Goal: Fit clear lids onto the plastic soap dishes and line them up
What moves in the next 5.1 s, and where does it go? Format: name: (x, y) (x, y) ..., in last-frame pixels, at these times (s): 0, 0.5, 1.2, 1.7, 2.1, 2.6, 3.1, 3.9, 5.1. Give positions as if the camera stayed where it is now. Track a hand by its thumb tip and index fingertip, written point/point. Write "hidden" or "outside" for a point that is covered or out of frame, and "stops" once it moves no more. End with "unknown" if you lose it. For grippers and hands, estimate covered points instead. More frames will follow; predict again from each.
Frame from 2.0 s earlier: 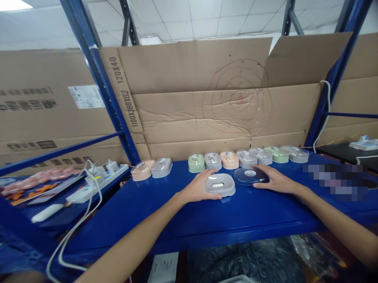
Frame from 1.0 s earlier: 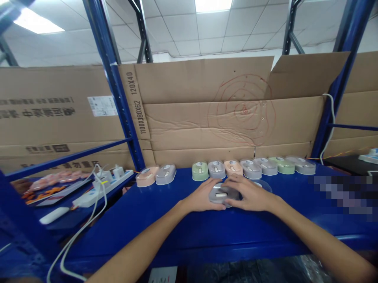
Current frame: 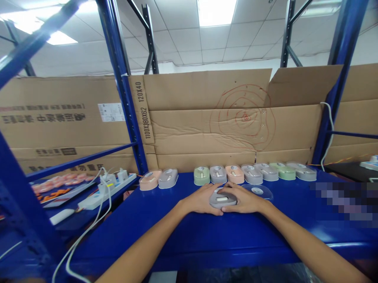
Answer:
grey slotted soap dish: (223, 198) (222, 199) (222, 199) (222, 197) (241, 177) (271, 208) (234, 218) (230, 216) (230, 216)
cream soap dish base: hidden hidden hidden (225, 208) (222, 200) (222, 198) (219, 194) stops
left hand: (223, 218)/(226, 185) (222, 218)/(225, 185) (218, 217)/(222, 185) (219, 218)/(220, 181) (219, 216)/(219, 188) (220, 213)/(218, 193) (218, 206)/(216, 193) (208, 187)/(211, 189) (224, 205)/(225, 188)
right hand: (223, 213)/(217, 194) (222, 213)/(217, 194) (222, 213)/(217, 195) (223, 202)/(218, 193) (242, 183)/(236, 176) (276, 219)/(265, 198) (239, 234)/(230, 209) (238, 184)/(247, 191) (226, 209)/(218, 194)

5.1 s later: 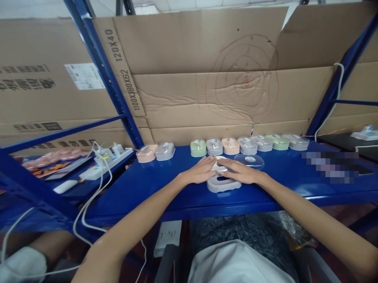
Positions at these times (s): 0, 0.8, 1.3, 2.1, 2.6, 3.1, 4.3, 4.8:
clear oval lid: (249, 160) (249, 160) (249, 160) (249, 160) (249, 160) (249, 160) (246, 155) (217, 159)
grey slotted soap dish: (224, 182) (223, 178) (225, 158) (218, 163) stops
left hand: (219, 172)/(220, 158) (207, 174)/(213, 155) (211, 177)/(213, 152) (213, 179)/(215, 151) (214, 178)/(216, 158) (213, 178)/(215, 158) (213, 178)/(214, 156) (214, 177)/(215, 152)
right hand: (220, 175)/(213, 164) (228, 193)/(217, 166) (226, 170)/(222, 149) (219, 174)/(215, 162) (219, 175)/(215, 163) (218, 176)/(214, 165) (243, 163)/(237, 149) (216, 168)/(208, 155)

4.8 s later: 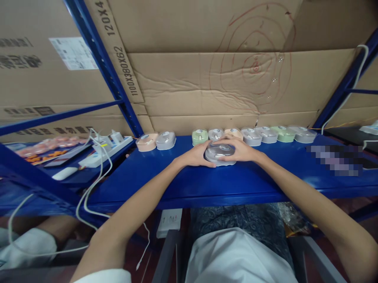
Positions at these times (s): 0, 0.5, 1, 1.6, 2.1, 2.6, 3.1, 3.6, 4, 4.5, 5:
clear oval lid: (221, 149) (218, 152) (218, 153) (219, 152) (219, 151) (214, 154) (185, 156) (184, 142) (184, 137) stops
grey slotted soap dish: (220, 155) (218, 156) (218, 157) (218, 156) (219, 156) (214, 158) (185, 160) (184, 146) (185, 141) stops
left hand: (216, 168)/(218, 142) (217, 168)/(215, 142) (217, 168)/(218, 146) (217, 169)/(221, 143) (216, 169)/(221, 142) (202, 166)/(216, 150) (179, 167)/(179, 160) (184, 150)/(184, 146) (182, 141)/(186, 140) (183, 134)/(183, 129) (174, 146)/(171, 147)
right hand: (218, 159)/(211, 145) (216, 162)/(210, 149) (216, 162)/(210, 149) (216, 162)/(213, 147) (218, 156)/(215, 143) (231, 136)/(225, 140) (231, 136)/(226, 144) (229, 138)/(225, 144) (228, 139)/(224, 146) stops

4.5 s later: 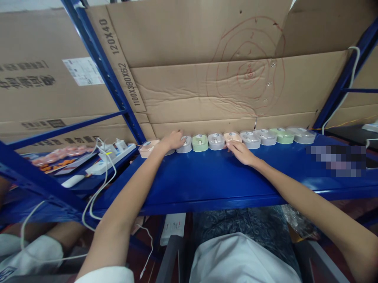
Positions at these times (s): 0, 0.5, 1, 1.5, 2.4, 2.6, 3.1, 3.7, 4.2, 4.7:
clear oval lid: (167, 144) (169, 144) (185, 162) (224, 155) (221, 157) (221, 157) (223, 155) (229, 147) (244, 148) (244, 153)
grey slotted soap dish: (168, 149) (169, 148) (185, 166) (224, 159) (221, 161) (221, 161) (223, 161) (223, 162) (219, 161) (217, 161)
left hand: (184, 139)/(183, 134) (176, 151)/(173, 152) (191, 167)/(191, 164) (221, 165)/(223, 159) (223, 173)/(222, 150) (223, 173)/(221, 150) (223, 174)/(221, 148) (224, 175)/(219, 144) (217, 174)/(216, 150) (216, 174)/(216, 153)
right hand: (226, 143)/(223, 150) (225, 144)/(223, 153) (224, 147)/(223, 153) (221, 167)/(217, 150) (221, 170)/(217, 150) (221, 170)/(217, 151) (221, 167)/(217, 151) (229, 155)/(224, 146) (245, 157)/(239, 144) (248, 162)/(239, 147)

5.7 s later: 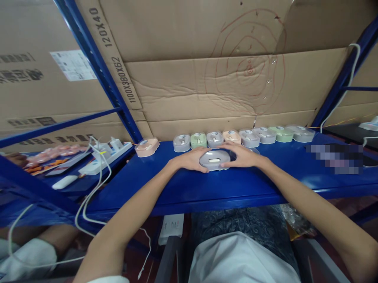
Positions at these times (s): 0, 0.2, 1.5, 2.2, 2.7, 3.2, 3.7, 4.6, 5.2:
grey slotted soap dish: (214, 160) (215, 160) (224, 143) (217, 170) (216, 171) (216, 171) (216, 171) (215, 171) (219, 155)
cream soap dish base: hidden hidden (215, 160) (210, 155) (210, 155) (210, 155) (210, 155) (210, 154) (212, 160)
left hand: (208, 173)/(214, 151) (208, 173)/(215, 152) (210, 170)/(210, 152) (202, 166)/(208, 155) (202, 165)/(208, 155) (203, 164)/(209, 153) (203, 164)/(209, 154) (203, 165)/(209, 151) (205, 167)/(212, 151)
right hand: (222, 166)/(215, 148) (216, 172)/(210, 157) (226, 147)/(223, 145) (221, 181)/(215, 164) (219, 180)/(214, 158) (220, 157)/(221, 161) (221, 158)/(221, 161) (220, 184)/(212, 160) (221, 164)/(217, 147)

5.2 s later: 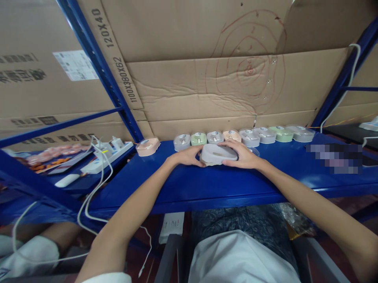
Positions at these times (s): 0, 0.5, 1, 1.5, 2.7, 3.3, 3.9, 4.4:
clear oval lid: (252, 153) (252, 153) (252, 153) (252, 153) (252, 153) (243, 152) (237, 140) (223, 152)
left hand: (206, 167)/(213, 151) (209, 171)/(215, 146) (210, 170)/(214, 144) (212, 169)/(215, 148) (211, 171)/(214, 151) (211, 171)/(214, 151) (215, 171)/(217, 149) (221, 170)/(219, 142)
right hand: (221, 163)/(217, 147) (220, 165)/(215, 150) (220, 166)/(214, 153) (219, 167)/(213, 155) (219, 168)/(213, 156) (240, 163)/(234, 150) (231, 148)/(229, 136) (219, 161)/(213, 146)

